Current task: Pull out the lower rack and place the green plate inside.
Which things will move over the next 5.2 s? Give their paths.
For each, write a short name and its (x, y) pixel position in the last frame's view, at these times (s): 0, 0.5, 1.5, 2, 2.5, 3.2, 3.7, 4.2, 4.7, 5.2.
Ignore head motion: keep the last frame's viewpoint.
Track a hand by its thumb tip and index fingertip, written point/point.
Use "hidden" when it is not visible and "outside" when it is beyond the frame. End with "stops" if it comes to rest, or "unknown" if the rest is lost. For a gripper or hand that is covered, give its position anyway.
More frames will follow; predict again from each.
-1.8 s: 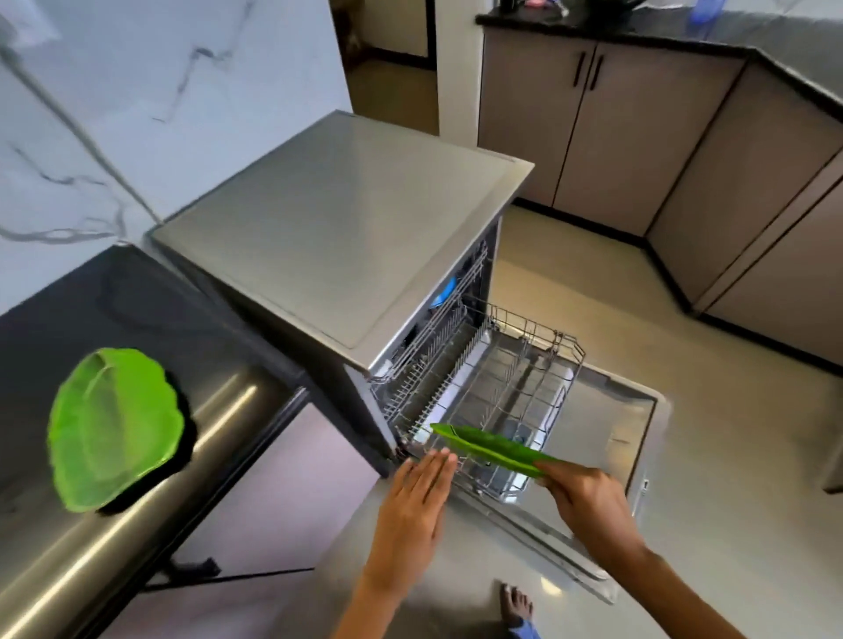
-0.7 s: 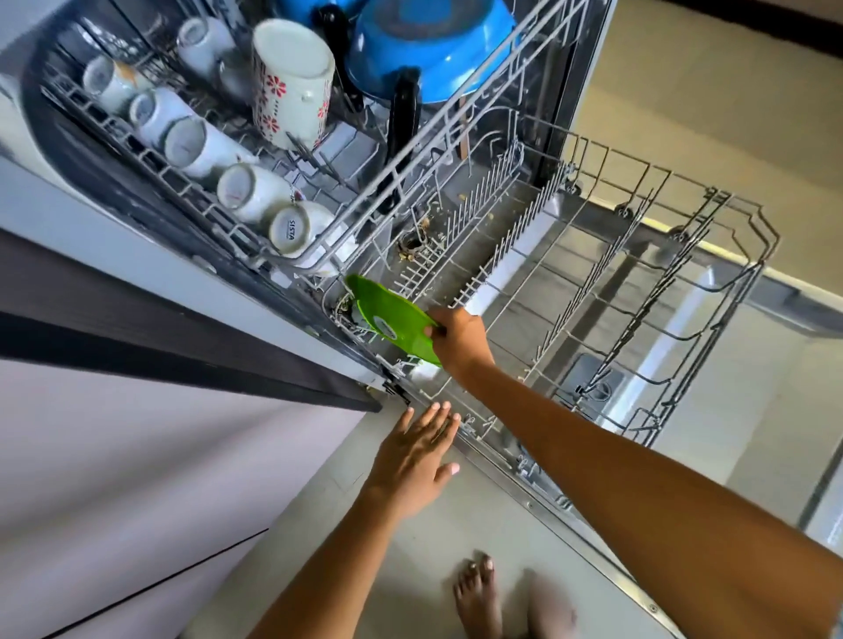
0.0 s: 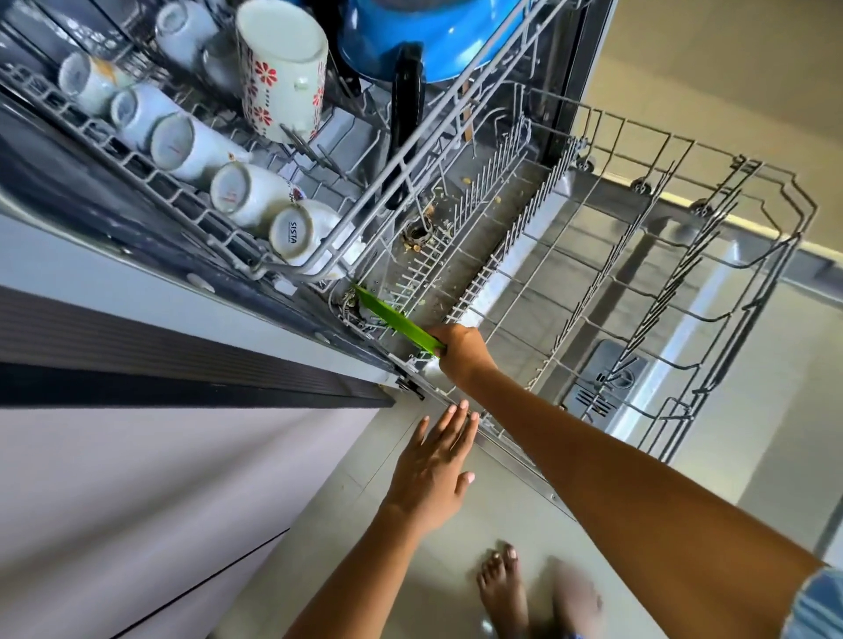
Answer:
green leaf-shaped plate: hidden hidden hidden hidden hidden hidden (826, 442) (507, 308) (431, 280) (415, 298)
left hand: (469, 488)/(469, 420) (464, 467)/(469, 415) unknown
right hand: (448, 346)/(419, 332) (513, 361)/(484, 346) unknown

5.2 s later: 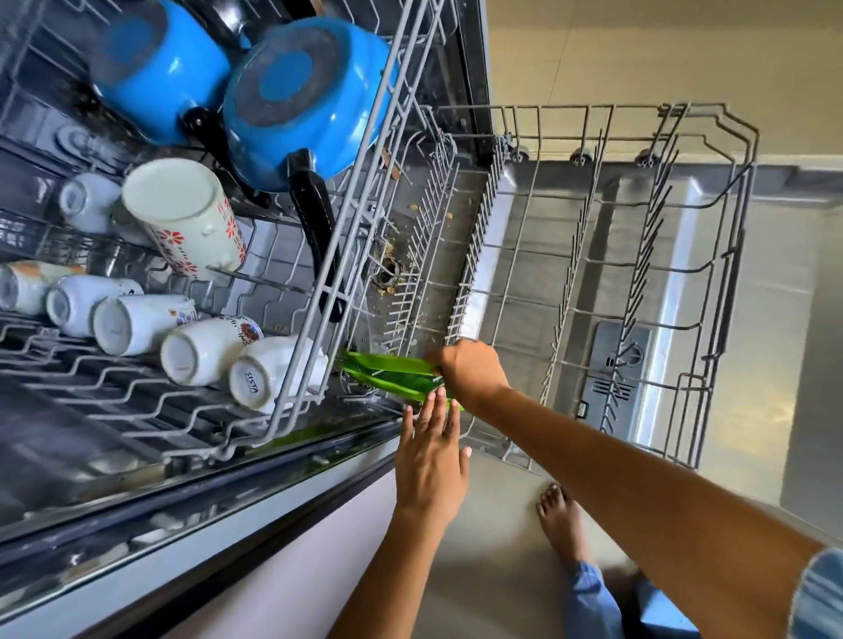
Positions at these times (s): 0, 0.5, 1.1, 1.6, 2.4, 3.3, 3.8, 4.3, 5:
green leaf-shaped plate: (399, 366) (400, 367) (420, 368) stops
green leaf-shaped plate: hidden hidden hidden hidden hidden hidden hidden outside (444, 313)
left hand: (463, 464)/(447, 414) (457, 464)/(447, 408) (472, 444)/(463, 416) unknown
right hand: (443, 362)/(430, 358) (453, 366)/(438, 357) (527, 394)/(506, 388) unknown

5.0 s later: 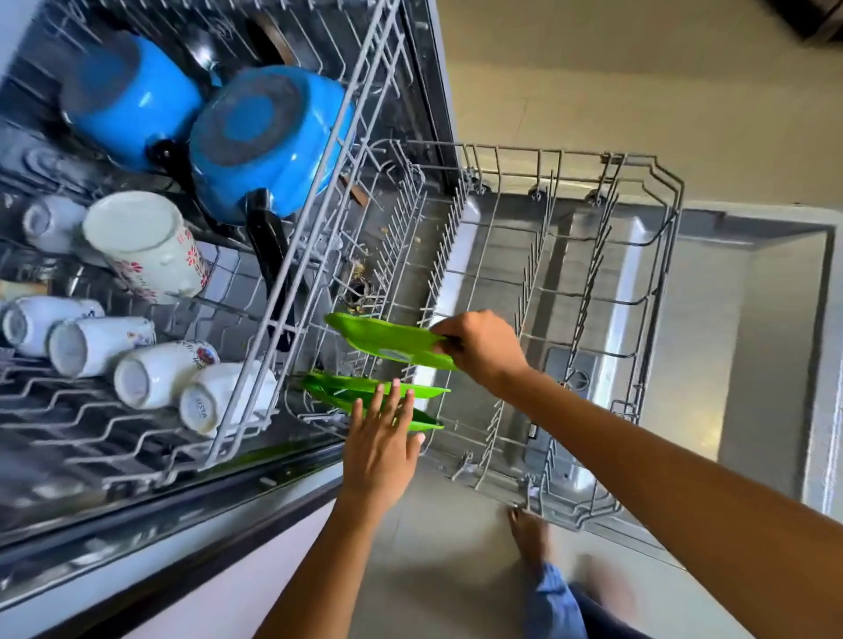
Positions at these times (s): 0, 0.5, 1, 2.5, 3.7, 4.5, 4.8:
green leaf-shaped plate: (394, 341) (375, 347) (374, 353) (368, 360) (389, 378) stops
left hand: (415, 450)/(404, 413) (425, 436)/(415, 392) (421, 417)/(418, 374) (417, 424)/(417, 380) unknown
right hand: (434, 342)/(432, 336) (407, 341)/(398, 332) (416, 357)/(394, 346) (409, 357)/(391, 349) unknown

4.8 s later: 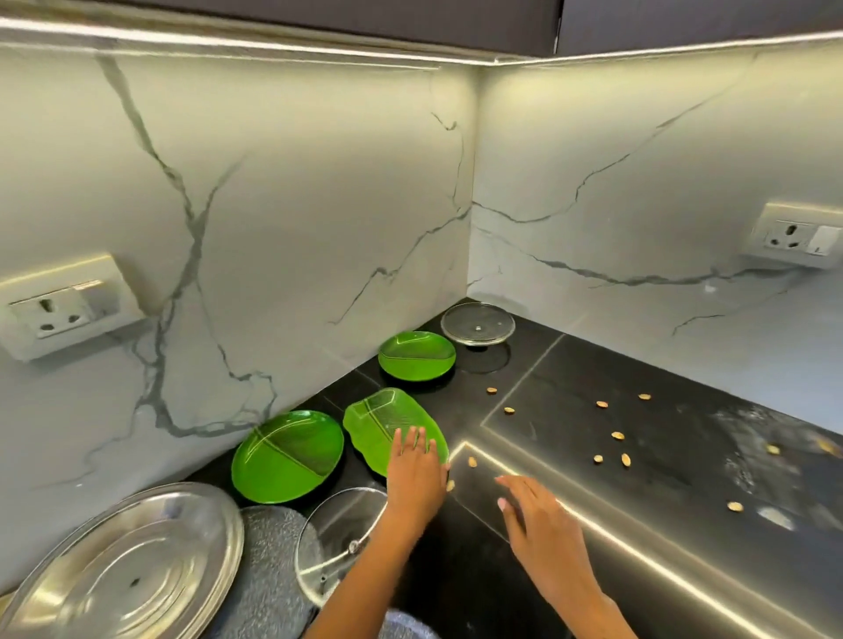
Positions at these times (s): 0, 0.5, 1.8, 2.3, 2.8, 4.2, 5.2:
green leaf-shaped plate: (391, 428) (407, 436) hidden hidden outside outside outside
left hand: (442, 456)/(428, 426) (443, 456)/(449, 447) unknown
right hand: (499, 511)/(495, 491) (519, 502)/(509, 486) unknown

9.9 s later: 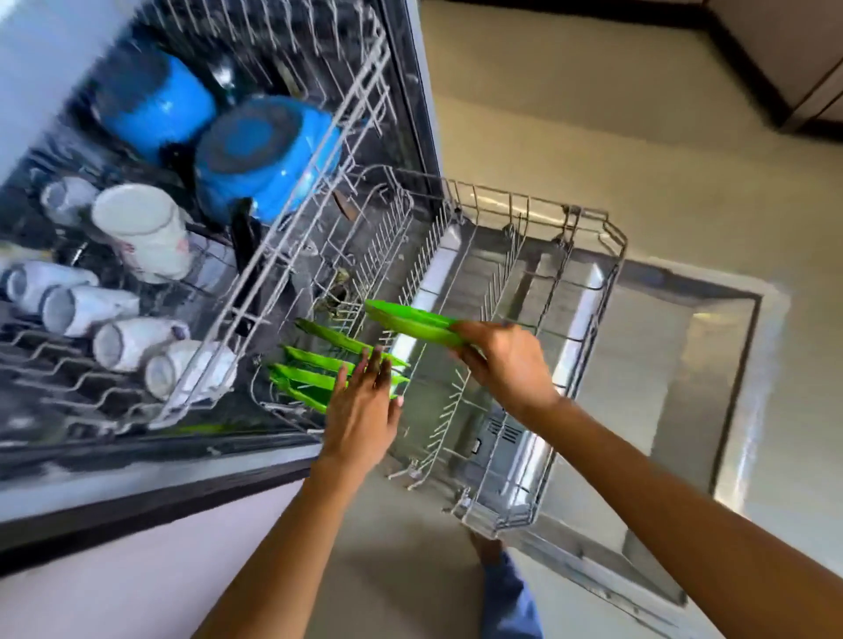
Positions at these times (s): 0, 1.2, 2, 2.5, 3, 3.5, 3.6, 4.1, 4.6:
round green plate: (419, 324) (363, 293) (353, 301) (347, 301) (352, 311) (352, 311) (352, 311) (352, 311) hidden
left hand: (395, 406)/(383, 365) (368, 373)/(365, 332) (369, 372)/(365, 328) (368, 374)/(364, 328) (367, 370)/(365, 327) (296, 507)/(304, 457) outside/(106, 632) unknown
right hand: (452, 348)/(450, 337) (365, 294)/(376, 290) (361, 307)/(356, 296) (358, 309)/(364, 302) (419, 332)/(411, 328) (367, 440)/(342, 411) (199, 559)/(167, 506) unknown

